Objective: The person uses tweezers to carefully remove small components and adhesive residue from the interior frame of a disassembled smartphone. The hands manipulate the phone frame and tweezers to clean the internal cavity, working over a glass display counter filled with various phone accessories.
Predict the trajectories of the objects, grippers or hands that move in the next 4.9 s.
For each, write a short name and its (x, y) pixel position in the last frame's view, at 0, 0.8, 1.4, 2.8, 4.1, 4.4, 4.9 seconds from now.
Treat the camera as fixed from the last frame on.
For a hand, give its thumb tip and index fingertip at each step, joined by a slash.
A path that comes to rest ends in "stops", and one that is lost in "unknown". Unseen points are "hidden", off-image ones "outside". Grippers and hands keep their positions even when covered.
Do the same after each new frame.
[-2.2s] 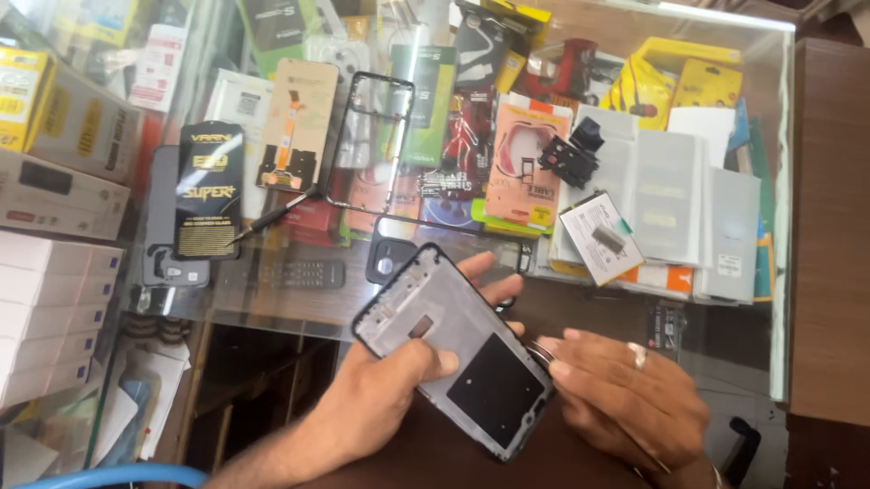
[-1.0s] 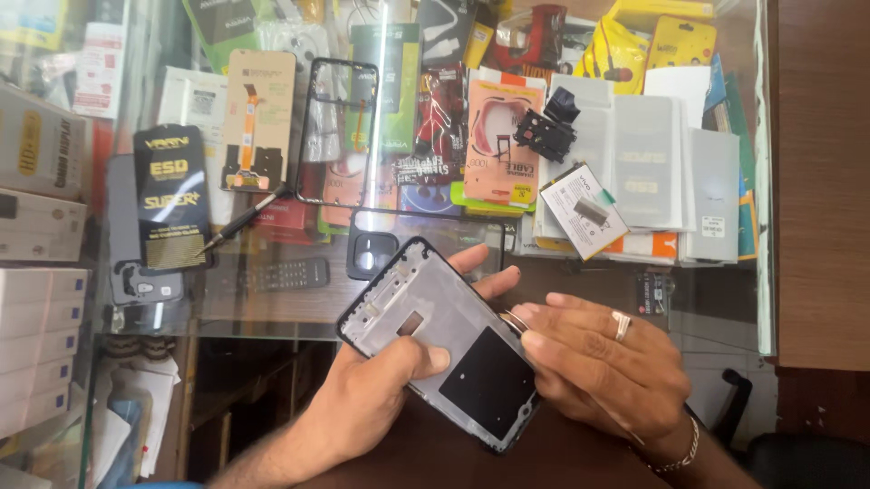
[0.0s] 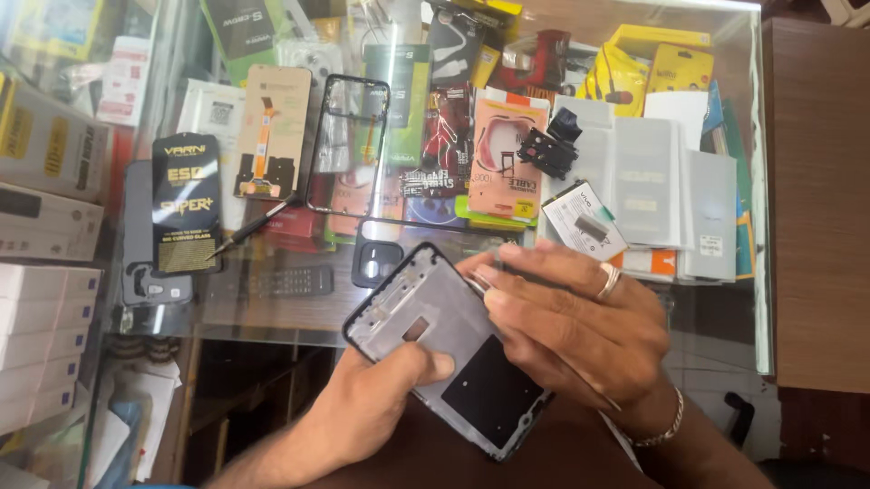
gray and black smartphone frame: (447, 350) (443, 350) (444, 311) (437, 301) (451, 316) stops
curved metal tweezers: (544, 341) (541, 333) (612, 306) (471, 259) (522, 271) (523, 271) (503, 283)
left hand: (434, 365)/(479, 265) (432, 362)/(470, 264) (418, 326)/(433, 202) (432, 326)/(449, 288) (445, 337)/(460, 320) (441, 335)/(458, 318) (447, 340)/(456, 333)
right hand: (508, 308)/(508, 296) (501, 305)/(498, 286) (567, 288)/(552, 261) (411, 254)/(405, 226) (461, 261)/(453, 248) (460, 257)/(451, 243) (440, 270)/(448, 256)

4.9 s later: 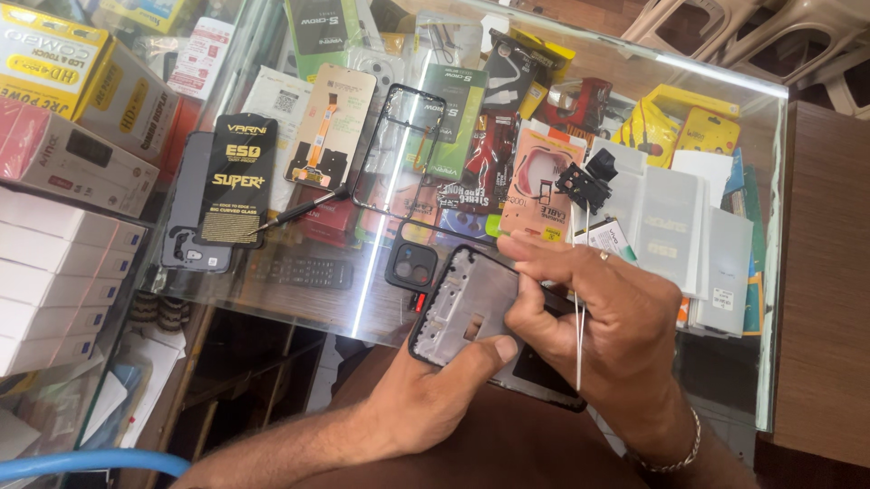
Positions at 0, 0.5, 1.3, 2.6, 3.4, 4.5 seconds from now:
gray and black smartphone frame: (506, 326) (500, 316) (504, 332) (496, 320) (493, 323) (490, 313)
curved metal tweezers: (579, 296) (613, 301) (585, 323) (625, 303) (646, 315) (657, 312)
left hand: (501, 345)/(507, 340) (495, 334)/(509, 323) (497, 352)/(509, 319) (492, 341)/(511, 266) (490, 341)/(511, 269) (482, 330)/(507, 262)
right hand: (515, 276)/(529, 263) (551, 284)/(558, 271) (525, 283)/(540, 272) (560, 281)/(572, 271) (582, 283)/(600, 275) (595, 293)/(602, 285)

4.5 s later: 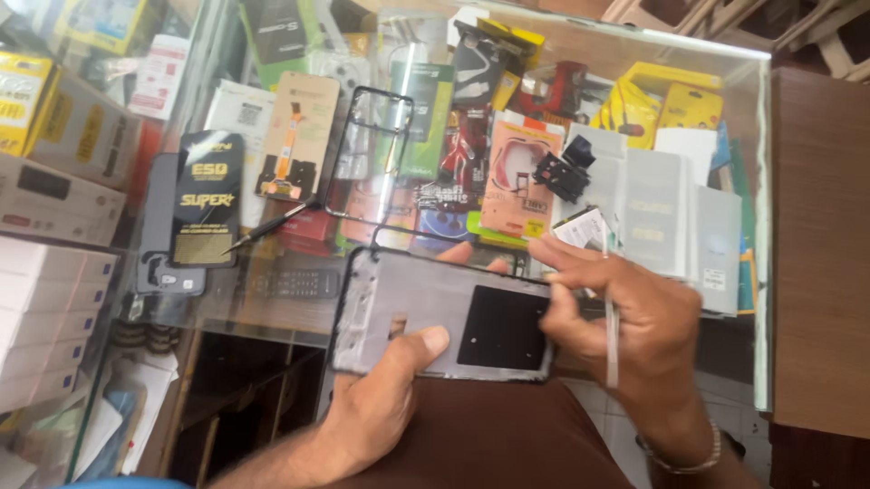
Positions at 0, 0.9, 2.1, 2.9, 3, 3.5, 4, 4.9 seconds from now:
gray and black smartphone frame: (444, 315) (457, 315) (464, 351) (461, 327) (464, 325) (459, 318) (430, 334) (435, 357)
curved metal tweezers: (610, 297) (624, 288) (634, 267) (591, 261) (559, 269) (504, 268) (632, 294) (573, 335)
left hand: (436, 333)/(460, 261) (433, 328)/(447, 250) (450, 376)/(486, 284) (450, 341)/(476, 314) (453, 342)/(474, 317) (446, 333)/(458, 325) (405, 333)/(445, 240) (360, 277)/(432, 227)
right hand: (550, 284)/(555, 275) (542, 300)/(553, 255) (545, 294)/(558, 233) (505, 253)/(519, 233) (477, 275)/(488, 244) (464, 253)/(463, 216) (583, 282)/(560, 273) (599, 333)/(521, 286)

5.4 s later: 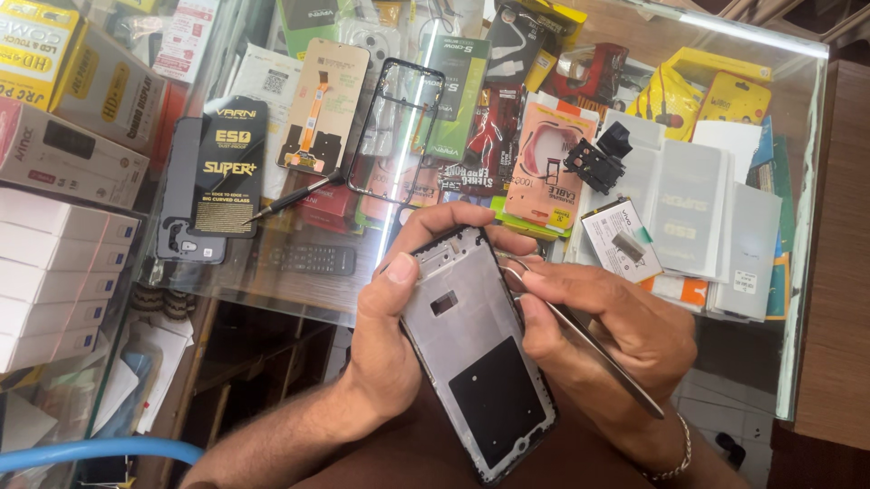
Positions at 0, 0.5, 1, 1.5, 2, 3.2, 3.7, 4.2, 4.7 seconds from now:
gray and black smartphone frame: (469, 353) (466, 352) (472, 350) (480, 348) (484, 346) (465, 314) (454, 269) (449, 243) (451, 242)
curved metal tweezers: (587, 337) (580, 338) (591, 348) (604, 362) (611, 390) (629, 392) (629, 361) (627, 352) (624, 335)
left hand: (402, 258)/(483, 216) (402, 258)/(479, 219) (417, 263)/(487, 220) (433, 260)/(494, 217) (429, 251)/(491, 210) (387, 221)/(480, 167) (365, 175)/(454, 116) (351, 146)/(436, 91) (362, 152)/(449, 92)
right hand: (528, 298)/(537, 274) (527, 301)/(534, 279) (537, 299)/(546, 277) (549, 317)/(561, 300) (551, 341)/(564, 320) (548, 337)/(571, 319) (565, 298)/(578, 287) (574, 294)/(584, 287) (574, 278)/(586, 273)

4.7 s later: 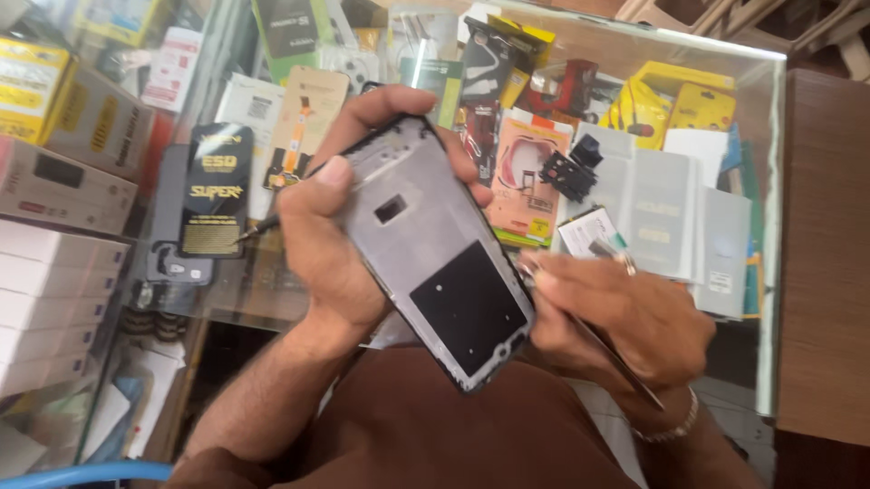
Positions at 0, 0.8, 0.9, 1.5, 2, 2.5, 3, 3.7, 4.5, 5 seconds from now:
gray and black smartphone frame: (427, 251) (413, 242) (422, 229) (416, 258) (432, 260) (431, 258) (438, 263) (433, 270) (437, 278) (439, 281)
curved metal tweezers: (593, 334) (606, 357) (635, 329) (624, 284) (581, 248) (589, 244) (573, 245) (569, 245) (573, 256) (573, 261)
left hand: (341, 172)/(420, 117) (318, 166)/(392, 100) (319, 173)/(389, 106) (418, 260)/(412, 137) (441, 268)/(456, 197) (439, 263)/(446, 194) (454, 269)/(459, 199) (449, 282)/(463, 213) (452, 289)/(468, 222) (454, 294)/(473, 223)
right hand: (546, 284)/(555, 278) (556, 313)/(559, 300) (576, 299)/(588, 265) (549, 268)/(542, 241) (528, 231)/(541, 198) (541, 213)/(554, 209) (509, 220)/(508, 201) (513, 229)/(523, 230) (510, 235)/(521, 227) (519, 241)/(532, 234)

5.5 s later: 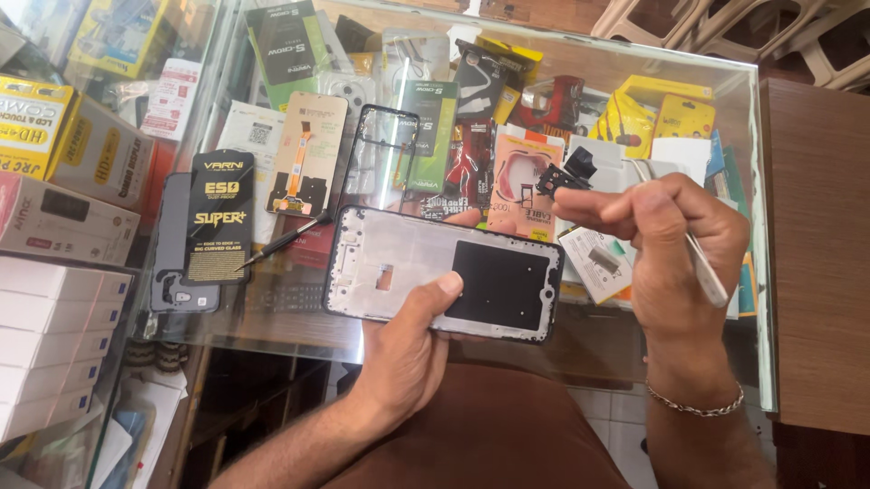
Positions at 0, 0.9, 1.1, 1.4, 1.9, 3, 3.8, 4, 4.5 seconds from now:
gray and black smartphone frame: (443, 274) (452, 279) (446, 281) (450, 281) (447, 282) (455, 293) (446, 297) (443, 298) (452, 289)
curved metal tweezers: (684, 234) (595, 264) (593, 259) (583, 264) (565, 262) (565, 271) (741, 251) (710, 284) (584, 246)
left hand: (452, 284)/(429, 213) (467, 291)/(473, 233) (459, 293)/(467, 228) (465, 294)/(472, 235) (460, 294)/(459, 225) (468, 310)/(477, 242) (456, 308)/(471, 222) (458, 312)/(475, 222) (478, 303)/(483, 220)
right hand: (643, 190)/(610, 216) (536, 253)/(538, 242) (539, 250)/(540, 236) (529, 252)/(534, 240) (507, 254)/(507, 226) (510, 263)/(515, 246) (670, 209)/(672, 208) (630, 235)/(636, 214) (506, 241)/(525, 219)

